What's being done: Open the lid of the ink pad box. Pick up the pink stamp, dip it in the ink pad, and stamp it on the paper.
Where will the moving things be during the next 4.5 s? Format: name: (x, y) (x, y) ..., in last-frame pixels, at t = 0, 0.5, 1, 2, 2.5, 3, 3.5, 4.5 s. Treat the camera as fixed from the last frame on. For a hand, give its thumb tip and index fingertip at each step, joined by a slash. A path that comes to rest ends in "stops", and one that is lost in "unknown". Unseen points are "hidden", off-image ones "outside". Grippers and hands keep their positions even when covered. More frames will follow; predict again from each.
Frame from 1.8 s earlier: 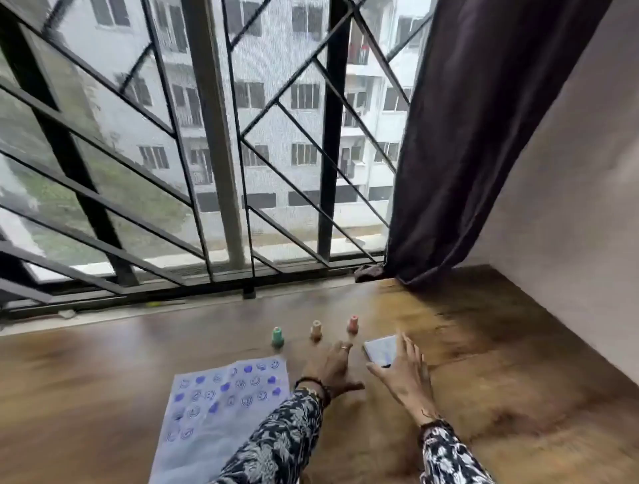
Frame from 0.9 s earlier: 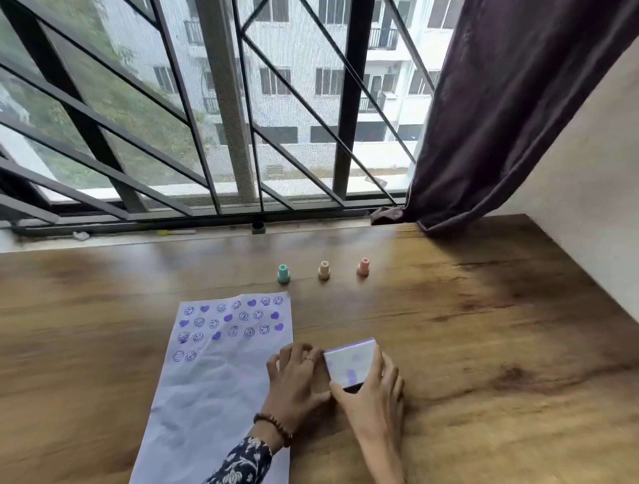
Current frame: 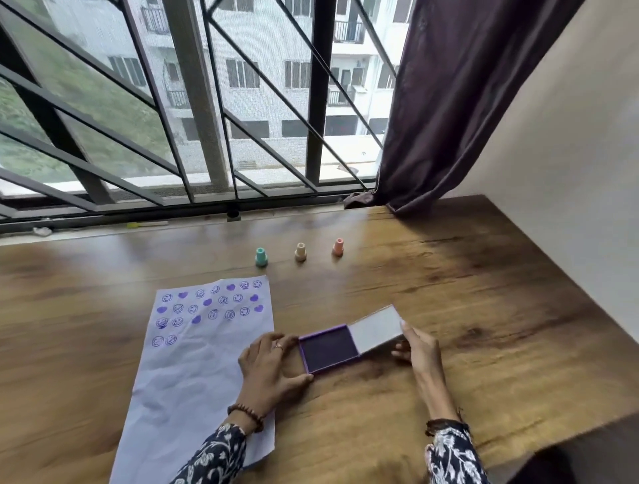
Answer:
pink stamp: (337, 247) (337, 247) (337, 247) (334, 336) (334, 352) (330, 338) (321, 333) (179, 332)
pink stamp cap: hidden hidden hidden (323, 341) (290, 360) (289, 342) (223, 347) (157, 358)
left hand: (313, 374)/(298, 334) (318, 374)/(300, 334) (332, 251)/(328, 247) (329, 353)/(329, 340) (296, 366)/(294, 350) (294, 346)/(293, 335) (228, 352)/(227, 338) (152, 362)/(166, 349)
right hand: (402, 326)/(396, 325) (397, 332)/(398, 323) (353, 259)/(351, 248) (329, 336)/(330, 338) (334, 344)/(339, 354) (322, 340)/(321, 320) (315, 328)/(324, 335) (183, 329)/(183, 327)

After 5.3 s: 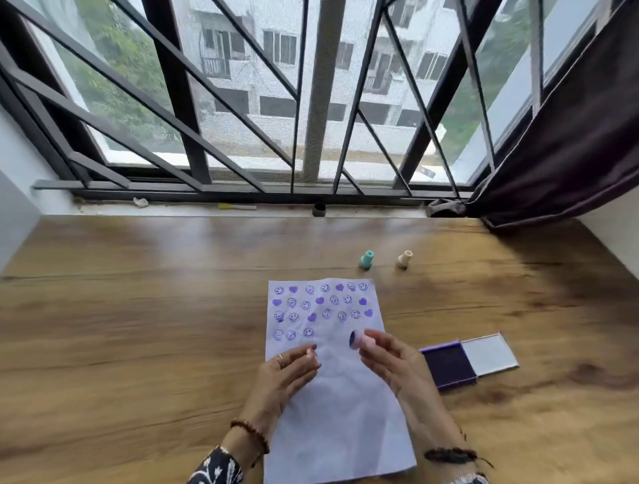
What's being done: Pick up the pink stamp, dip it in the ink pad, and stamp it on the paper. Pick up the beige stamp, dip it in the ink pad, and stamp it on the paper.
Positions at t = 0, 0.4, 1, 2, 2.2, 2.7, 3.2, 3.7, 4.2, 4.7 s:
pink stamp: (361, 340) (398, 348) (442, 337) (446, 258) stops
pink stamp cap: (313, 356) (383, 349) (435, 338) hidden hidden hidden hidden hidden hidden hidden
beige stamp: (403, 259) (403, 259) (403, 259) (403, 259) (403, 259) (403, 259) (444, 279) (468, 365) (508, 316) (445, 365)
beige stamp cap: hidden hidden hidden hidden hidden hidden (436, 277) (444, 361) (409, 357) (422, 368)
left hand: (312, 358)/(317, 348) (381, 353)/(384, 340) (438, 345)/(431, 334) (448, 256)/(443, 255) (449, 257)/(441, 255) (404, 265)/(397, 260) (431, 281)/(429, 271) (444, 368)/(448, 357) (407, 360)/(413, 356) (421, 371)/(428, 368)
right hand: (364, 344)/(361, 335) (405, 356)/(410, 339) (451, 337)/(447, 326) (447, 265)/(450, 258) (445, 267)/(450, 258) (414, 270)/(414, 261) (440, 283)/(436, 275) (464, 361)/(454, 366) (502, 322)/(502, 315) (441, 361)/(442, 360)

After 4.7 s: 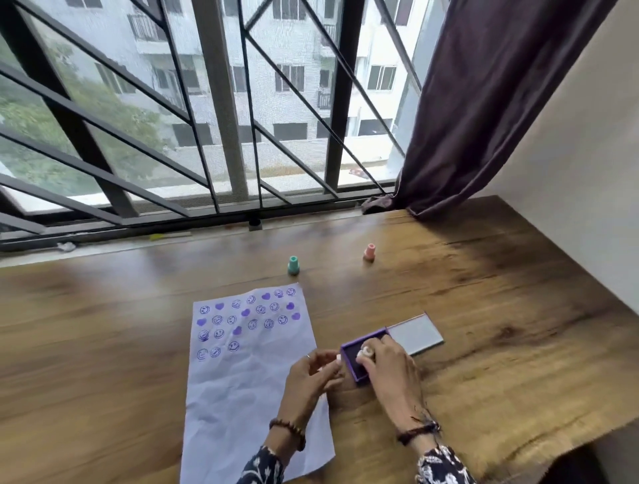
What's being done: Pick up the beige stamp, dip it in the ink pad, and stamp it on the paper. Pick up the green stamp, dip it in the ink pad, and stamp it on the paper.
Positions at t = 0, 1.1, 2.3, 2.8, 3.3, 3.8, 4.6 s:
beige stamp: (365, 352) (248, 332) (303, 326) (323, 298) (342, 256) stops
beige stamp cap: (338, 359) (218, 351) (291, 329) (321, 306) hidden hidden hidden
green stamp: (293, 264) (293, 264) (293, 264) (293, 264) (293, 264) (293, 264) (305, 258)
left hand: (339, 363)/(343, 358) (216, 357)/(221, 348) (287, 332)/(293, 323) (316, 316)/(318, 305) (347, 258)/(340, 257) (329, 269)/(327, 267) (297, 266)/(296, 257)
right hand: (361, 349)/(364, 348) (252, 332)/(251, 331) (306, 337)/(305, 319) (331, 312)/(331, 293) (346, 265)/(344, 255) (342, 265)/(343, 260) (304, 259)/(301, 252)

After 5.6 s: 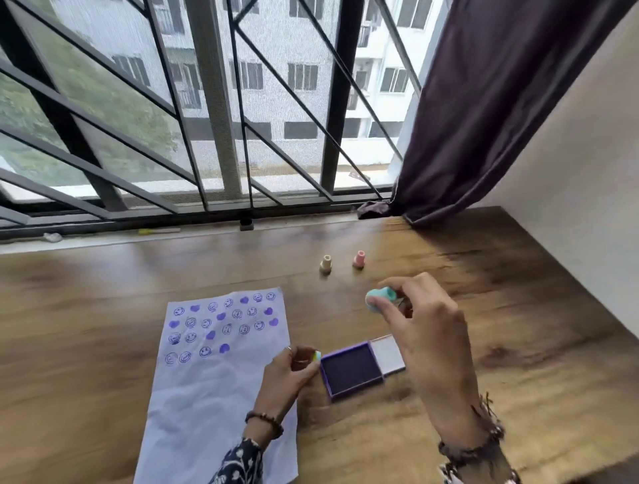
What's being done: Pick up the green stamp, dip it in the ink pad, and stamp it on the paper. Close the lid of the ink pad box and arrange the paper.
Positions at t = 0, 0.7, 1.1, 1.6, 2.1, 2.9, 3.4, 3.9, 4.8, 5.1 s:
green stamp: (380, 297) (352, 362) (248, 343) (239, 345) (245, 340) (262, 340) (299, 331) (303, 299) (287, 266) (287, 266)
green stamp cap: (316, 357) (282, 356) (214, 366) (213, 371) (212, 369) (247, 342) (290, 332) (301, 307) hidden hidden
left hand: (318, 363)/(319, 356) (286, 361)/(285, 354) (221, 372)/(218, 362) (216, 379)/(210, 370) (215, 373)/(210, 367) (244, 345)/(248, 340) (291, 341)/(296, 328) (302, 317)/(300, 302) (287, 276)/(280, 265) (332, 319)/(323, 303)
right hand: (368, 296)/(375, 288) (341, 360)/(347, 356) (238, 345)/(241, 336) (240, 341)/(240, 328) (246, 341)/(242, 336) (262, 353)/(259, 332) (303, 324)/(301, 321) (308, 314)/(307, 302) (295, 273)/(294, 265) (334, 303)/(331, 295)

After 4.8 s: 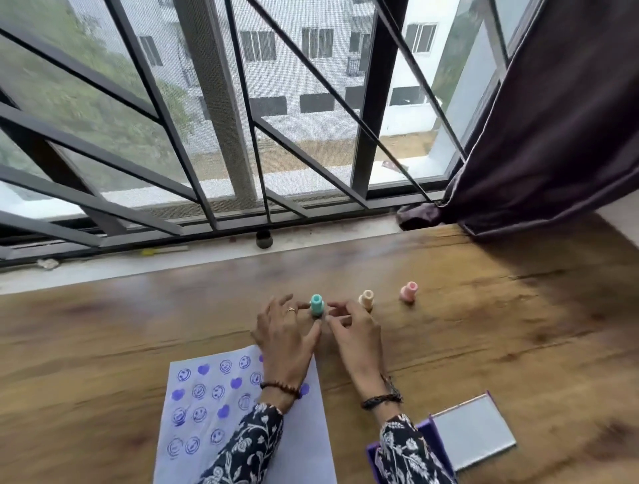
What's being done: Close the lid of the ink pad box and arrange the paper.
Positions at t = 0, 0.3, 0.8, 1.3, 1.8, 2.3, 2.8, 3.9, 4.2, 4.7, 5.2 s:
purple ink pad base: (419, 447) (419, 447) (419, 447) (419, 447) (419, 447) (405, 458) (405, 466) (448, 373) (452, 348) (445, 408) (445, 408)
white ink pad lid: (472, 431) (472, 431) (479, 433) (505, 444) outside outside outside (449, 366) (450, 342) (443, 401) (443, 401)
white paper with purple prints: (238, 434) (238, 434) (238, 434) (238, 434) (238, 434) (238, 434) (238, 434) (238, 434) (238, 434) (238, 434) outside
left hand: (317, 320)/(307, 304) (383, 399)/(369, 371) (479, 468)/(447, 410) (499, 482)/(467, 412) outside/(429, 431) outside/(364, 433) outside/(366, 438) (419, 374)/(410, 358) (419, 359)/(416, 339) outside outside
right hand: (327, 317)/(326, 307) (384, 373)/(381, 363) (494, 447)/(507, 425) (552, 432)/(510, 414) outside/(440, 432) outside/(439, 458) outside/(432, 439) (466, 375)/(464, 359) (470, 353)/(471, 337) outside/(275, 466) outside/(302, 427)

